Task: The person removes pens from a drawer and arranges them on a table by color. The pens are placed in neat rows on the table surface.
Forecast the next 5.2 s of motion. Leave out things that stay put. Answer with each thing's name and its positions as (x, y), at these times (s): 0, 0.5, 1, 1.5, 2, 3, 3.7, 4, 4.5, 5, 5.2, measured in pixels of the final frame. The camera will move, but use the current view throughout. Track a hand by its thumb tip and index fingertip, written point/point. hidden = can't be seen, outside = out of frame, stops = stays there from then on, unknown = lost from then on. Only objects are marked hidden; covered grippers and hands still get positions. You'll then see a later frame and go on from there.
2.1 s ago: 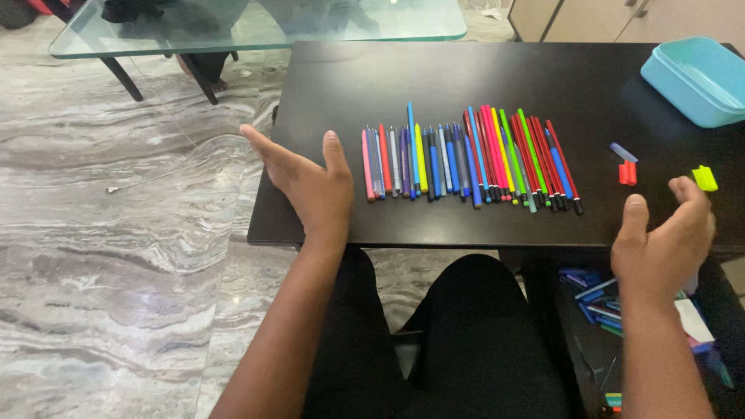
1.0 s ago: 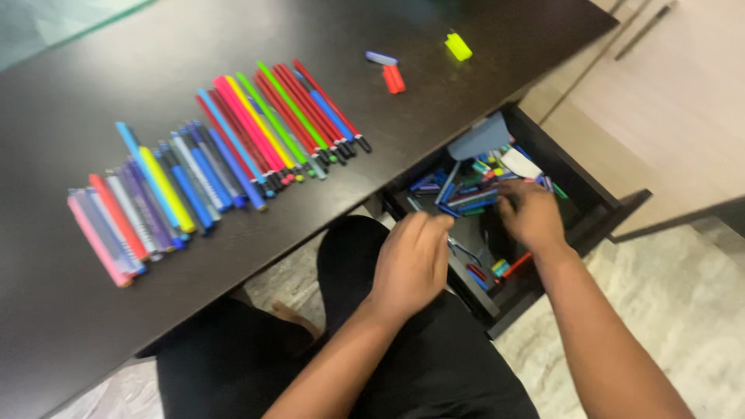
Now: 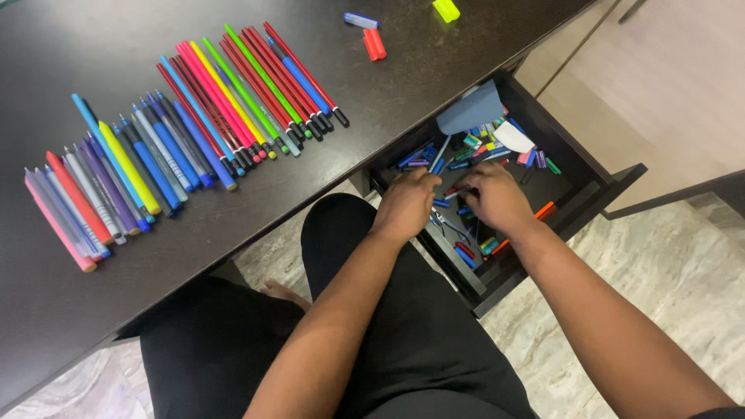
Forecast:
pale blue ballpoint pen: (454, 193) (447, 197) (463, 168) (485, 159) (476, 178) outside outside outside outside outside outside
blue pen cap: hidden hidden hidden (501, 133) (400, 142) outside outside (5, 195) outside stops
left hand: (431, 195)/(438, 180) (440, 188)/(440, 168) (434, 187)/(439, 172) (395, 212)/(413, 189) outside (53, 226)/(24, 196) (53, 220)/(41, 198) (53, 220)/(39, 198) (59, 218)/(30, 193) (57, 217)/(21, 193) (55, 218)/(17, 191)
right hand: (465, 198)/(460, 185) (462, 197)/(455, 190) (471, 169)/(475, 163) (484, 178)/(486, 182) (482, 179)/(489, 167) (75, 226)/(99, 228) (55, 255)/(54, 237) (63, 264)/(53, 242) (63, 267)/(57, 242) (63, 273)/(67, 247) (71, 269)/(63, 248)

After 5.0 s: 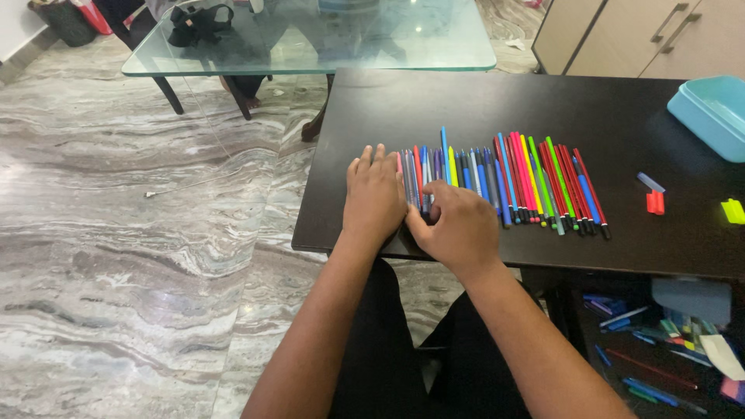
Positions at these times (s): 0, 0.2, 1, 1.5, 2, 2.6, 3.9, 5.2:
blue pen cap: (424, 154) (423, 154) (382, 151) (398, 152) (379, 148) (393, 161) hidden (612, 177)
left hand: (399, 175)/(392, 153) (398, 175)/(392, 151) (388, 166)/(395, 150) (405, 170)/(412, 153) (376, 148)/(375, 137) (397, 165)/(392, 155) (409, 187)/(426, 159) (425, 172)/(390, 143)
right hand: (411, 207)/(423, 196) (416, 208)/(420, 194) (445, 202)/(438, 201) (428, 185)/(431, 184) (445, 176)/(445, 179) (422, 189)/(425, 176) (412, 194)/(424, 175) (629, 185)/(638, 186)

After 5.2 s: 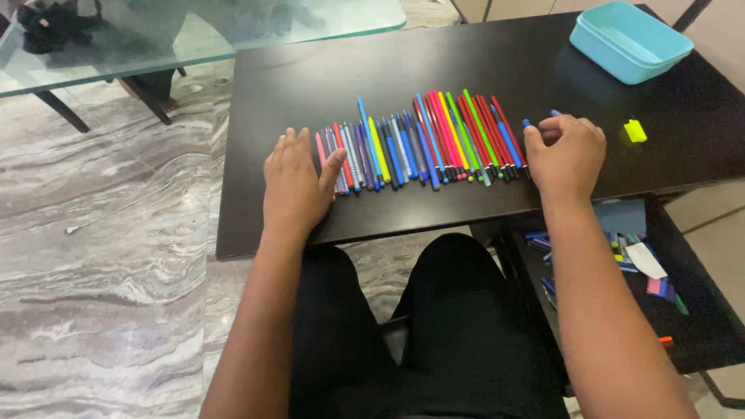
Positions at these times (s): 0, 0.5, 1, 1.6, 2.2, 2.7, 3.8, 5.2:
red pencil: (588, 287) (588, 287) (588, 287) (577, 287) (558, 266) (415, 205) (429, 141) (430, 144)
left hand: (341, 154)/(301, 130) (336, 136)/(301, 110) (535, 272)/(529, 242) (519, 253)/(534, 245) (532, 266)/(534, 244) (352, 162)/(359, 157) (332, 156)/(309, 135) (330, 160)/(309, 139)
right hand: (537, 130)/(545, 130) (530, 213)/(578, 180) (602, 258)/(607, 243) (578, 292)/(580, 279) (565, 277)/(568, 270) (446, 241)/(448, 221) (442, 164)/(447, 167) (431, 193)/(435, 144)

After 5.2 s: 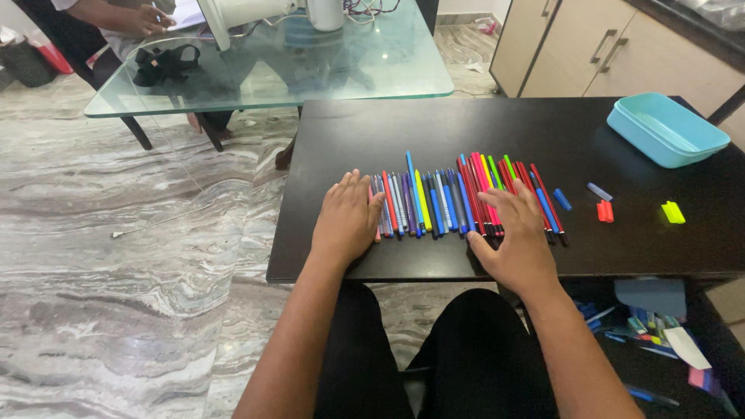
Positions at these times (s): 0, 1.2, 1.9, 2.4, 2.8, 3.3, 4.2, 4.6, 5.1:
orange pen: outside outside outside outside outside outside outside (631, 413) (684, 358)
left hand: (381, 196)/(363, 176) (382, 198)/(364, 178) (387, 214)/(336, 180) (386, 245)/(329, 208) (388, 278)/(339, 242) (512, 318)/(525, 313) (530, 282)/(565, 291) (541, 287)/(564, 297) (567, 311)/(579, 318)
right hand: (472, 237)/(480, 193) (489, 241)/(471, 220) (500, 240)/(538, 194) (499, 268)/(547, 233) (500, 305)/(545, 259) (532, 350)/(535, 343) outside (636, 415)/(632, 412) (661, 360)/(661, 350)

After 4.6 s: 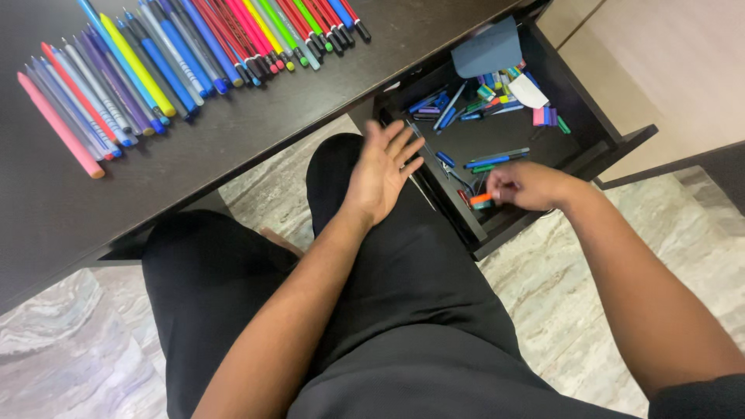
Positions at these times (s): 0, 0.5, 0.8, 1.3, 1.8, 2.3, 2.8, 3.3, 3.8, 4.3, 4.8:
orange pen: (489, 197) (510, 132) (506, 131) (542, 74) (516, 91) (479, 104) (481, 103) (308, 38) (130, 58) (108, 73) (116, 77)
left hand: (368, 126)/(403, 122) (404, 138)/(422, 137) (404, 139)/(421, 136) (405, 145)/(422, 142) (388, 141)/(393, 116) (10, 78)/outside (81, 98)/(5, 70) (59, 124)/(32, 93) (78, 117)/(33, 92) (91, 105)/(22, 92) (82, 108)/(24, 98)
right hand: (491, 197)/(489, 196) (493, 143)/(491, 135) (497, 138)/(497, 127) (489, 144)/(517, 99) (461, 161)/(484, 112) (448, 181)/(457, 127) (449, 182)/(462, 130) (297, 135)/(285, 110) (156, 118)/(167, 102) (117, 133)/(111, 92) (119, 147)/(131, 112)

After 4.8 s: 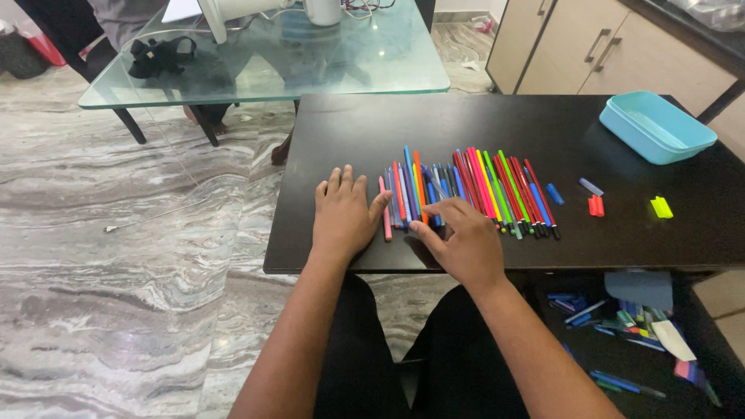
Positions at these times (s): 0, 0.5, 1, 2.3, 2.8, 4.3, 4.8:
blue pen with clear cap: (625, 384) (625, 384) (625, 384) (625, 384) hidden (634, 330) (628, 326)
left hand: (389, 194)/(359, 176) (388, 193)/(363, 176) (384, 199)/(356, 172) (567, 341)/(574, 311) (593, 333)/(568, 303) (557, 294)/(571, 298) (586, 307)/(594, 298)
right hand: (413, 225)/(427, 210) (421, 221)/(429, 211) (443, 269)/(447, 245) (611, 359)/(596, 329) (606, 366)/(601, 350) (620, 336)/(627, 329) (627, 333)/(637, 331)

